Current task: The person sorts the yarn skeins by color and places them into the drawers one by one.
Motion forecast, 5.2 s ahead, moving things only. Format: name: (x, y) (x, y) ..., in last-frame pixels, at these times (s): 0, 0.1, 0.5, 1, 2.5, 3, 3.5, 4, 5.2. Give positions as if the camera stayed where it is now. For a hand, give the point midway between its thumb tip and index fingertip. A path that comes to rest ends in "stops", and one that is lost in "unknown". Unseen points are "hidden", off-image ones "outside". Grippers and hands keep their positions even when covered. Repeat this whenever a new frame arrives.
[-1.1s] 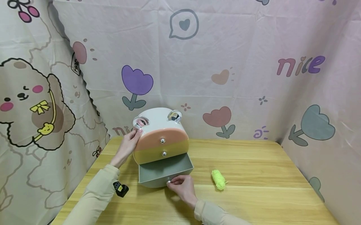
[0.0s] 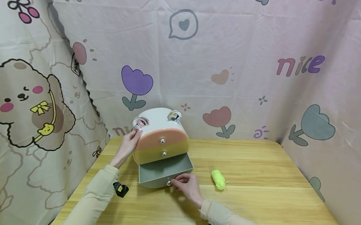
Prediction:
neon yellow-green yarn skein: (218, 179) (218, 179) (218, 179) (218, 179) (218, 179) (218, 179) (218, 179) (218, 178) (218, 169)
right hand: (169, 183) (170, 182) (179, 177) (190, 171) (217, 171) (216, 178) (216, 182) (217, 182) (219, 170)

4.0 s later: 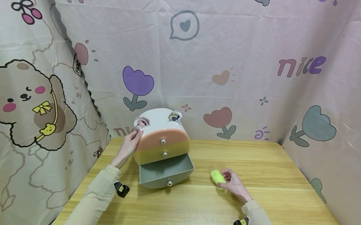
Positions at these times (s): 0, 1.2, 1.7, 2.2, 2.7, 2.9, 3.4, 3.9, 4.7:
neon yellow-green yarn skein: (218, 179) (219, 169) (211, 162) (196, 159) (186, 159) (183, 159) (164, 162) stops
right hand: (217, 183) (219, 171) (213, 163) (198, 160) (187, 159) (184, 159) (181, 159) (183, 161) (187, 167)

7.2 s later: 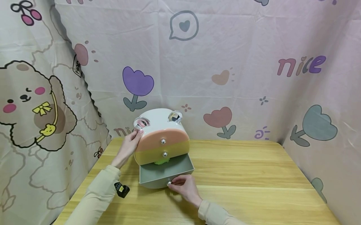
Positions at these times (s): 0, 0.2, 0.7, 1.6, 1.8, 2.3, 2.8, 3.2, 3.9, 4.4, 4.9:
gray-green drawer with silver knob: (166, 174) (166, 174) (167, 172) (165, 168) (165, 167) (165, 166) (164, 165) stops
right hand: (166, 187) (166, 187) (166, 184) (164, 177) (164, 176) (162, 173) (162, 171) stops

